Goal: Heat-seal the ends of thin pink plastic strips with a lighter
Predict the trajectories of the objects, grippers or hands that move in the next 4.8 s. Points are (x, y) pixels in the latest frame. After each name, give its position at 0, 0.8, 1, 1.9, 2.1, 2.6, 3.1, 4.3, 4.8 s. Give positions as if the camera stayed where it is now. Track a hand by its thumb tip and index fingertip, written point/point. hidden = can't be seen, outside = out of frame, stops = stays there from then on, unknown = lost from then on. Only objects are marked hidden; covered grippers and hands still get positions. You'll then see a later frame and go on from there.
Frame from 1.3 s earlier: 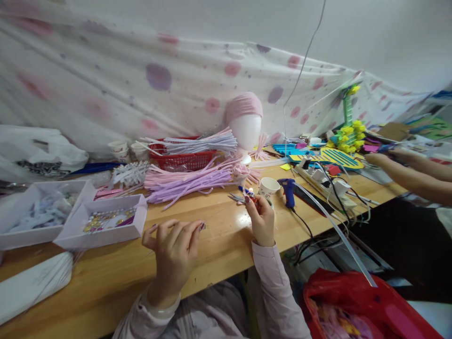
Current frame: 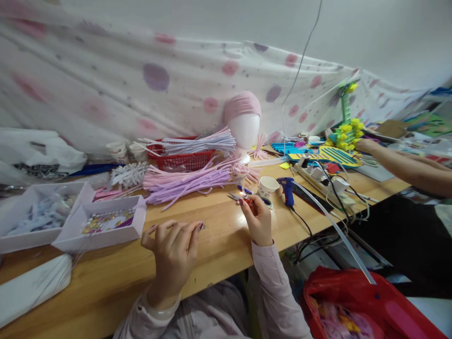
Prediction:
red lighter: (246, 201) (246, 200) (240, 207) (245, 202) (242, 208) (222, 217) (218, 218) (254, 219) (236, 208)
thin pink plastic strip: (205, 224) (205, 225) (206, 224) (206, 224) (205, 223) (202, 220) (200, 219) (197, 219) (183, 213)
left hand: (197, 227)/(200, 225) (197, 228)/(201, 226) (197, 229)/(200, 225) (198, 228)/(201, 226) (197, 227)/(200, 225) (195, 226)/(199, 224) (193, 226)/(196, 223) (194, 226)/(196, 223) (177, 224)/(185, 216)
right hand: (241, 202)/(240, 202) (241, 201)/(241, 203) (231, 208)/(232, 207) (237, 203)/(238, 202) (231, 206)/(232, 207) (212, 219)/(212, 217) (209, 221)/(211, 219) (237, 207)/(248, 223) (239, 204)/(231, 215)

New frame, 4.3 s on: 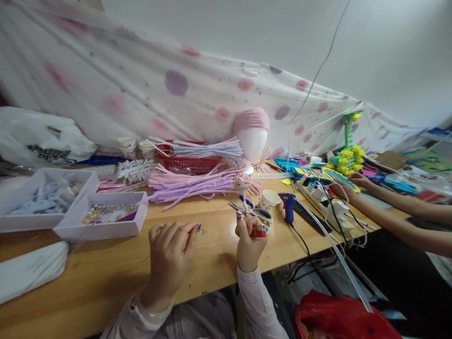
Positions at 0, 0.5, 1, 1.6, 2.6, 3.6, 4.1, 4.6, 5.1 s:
red lighter: (256, 230) (239, 217) (237, 217) (238, 216) (230, 225) (216, 227) stops
thin pink plastic strip: (201, 223) (188, 215) (177, 222) (178, 223) (174, 229) (181, 226) (185, 229) stops
left hand: (196, 230)/(199, 227) (181, 225)/(188, 218) (173, 228)/(178, 227) (173, 231)/(175, 225) (168, 237)/(171, 237) (172, 238)/(176, 234) (176, 240)/(180, 236) stops
right hand: (240, 216)/(249, 233) (244, 213)/(234, 223) (247, 210)/(231, 224) (245, 209)/(232, 222) (234, 213)/(227, 235) (209, 226)/(213, 224) (210, 224)/(215, 222) (205, 227)/(211, 225) (209, 223)/(215, 222)

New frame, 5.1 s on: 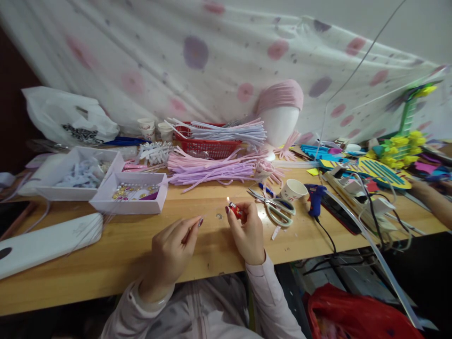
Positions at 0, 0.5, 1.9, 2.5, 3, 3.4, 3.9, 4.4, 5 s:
red lighter: (235, 211) (233, 213) (224, 218) (227, 217) (225, 214) (232, 215) (228, 223) (227, 223) (224, 217)
thin pink plastic strip: (206, 215) (205, 215) (203, 217) (204, 217) (204, 214) (198, 213) (194, 215) (188, 219) (190, 222)
left hand: (196, 225)/(201, 220) (196, 225)/(201, 220) (197, 226)/(201, 221) (198, 225)/(201, 223) (197, 223)/(198, 224) (191, 221)/(192, 221) (191, 217)/(194, 219) (192, 222)/(191, 216) (188, 224)/(192, 213)
right hand: (229, 210)/(235, 209) (226, 212)/(233, 211) (216, 221)/(222, 216) (219, 218)/(225, 214) (217, 216)/(224, 214) (229, 214)/(223, 215) (216, 220)/(220, 226) (216, 218)/(220, 227) (220, 214)/(216, 222)

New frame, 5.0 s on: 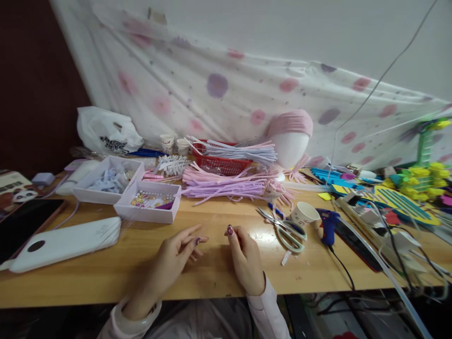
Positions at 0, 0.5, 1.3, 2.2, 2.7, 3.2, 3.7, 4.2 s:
red lighter: (234, 234) (233, 239) (253, 222) (241, 148) stops
thin pink plastic strip: (201, 236) (207, 230) (207, 208) (221, 122) (226, 130) stops
left hand: (199, 238)/(203, 227) (198, 240)/(199, 242) (196, 217)/(200, 217) (209, 132)/(212, 130) (214, 141)/(216, 138) stops
right hand: (230, 231)/(225, 239) (224, 234)/(226, 239) (253, 209)/(252, 232) (240, 138)/(238, 152) (241, 140)/(239, 149) (237, 139)/(234, 151) (243, 137)/(239, 149) (241, 139)/(236, 151)

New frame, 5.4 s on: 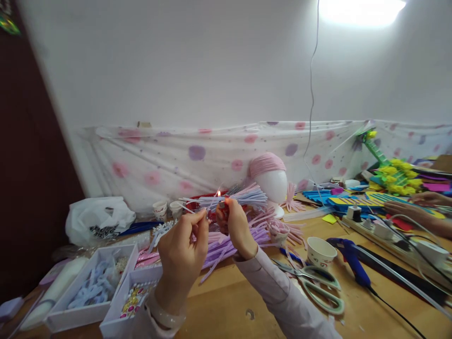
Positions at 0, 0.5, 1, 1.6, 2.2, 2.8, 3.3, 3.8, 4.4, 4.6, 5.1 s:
red lighter: hidden (230, 203) (231, 204) (232, 206) (226, 205) (223, 201) (247, 201) (260, 206) (262, 192) (259, 187) (242, 195)
thin pink plastic strip: (210, 206) (213, 207) (213, 206) (206, 204) (213, 204) (212, 203) (232, 206) (229, 201) (218, 198) (215, 200) (206, 217)
left hand: (204, 219)/(204, 214) (206, 219)/(206, 216) (205, 220)/(205, 217) (201, 220)/(205, 214) (206, 224)/(211, 219) (207, 227)/(210, 222) (218, 233)/(220, 237) (191, 178)/(192, 178) (179, 199)/(173, 211) (179, 210)/(173, 221) (179, 237)/(185, 242)

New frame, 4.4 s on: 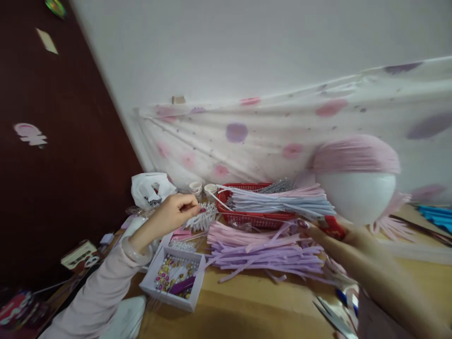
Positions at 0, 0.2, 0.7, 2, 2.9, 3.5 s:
red lighter: (331, 227) (324, 216) (286, 221) (266, 275) (262, 278) (269, 270)
thin pink plastic strip: (247, 215) (243, 216) (229, 234) (219, 274) (220, 277) (221, 280)
left hand: (199, 204)/(193, 215) (197, 218)/(190, 228) (196, 246)/(202, 250) (204, 285)/(210, 284) (207, 286)/(211, 284) (207, 289)/(210, 285)
right hand: (301, 226)/(317, 244) (295, 211)/(307, 230) (262, 220)/(272, 236) (265, 265)/(264, 283) (263, 266)/(259, 287) (268, 258)/(265, 277)

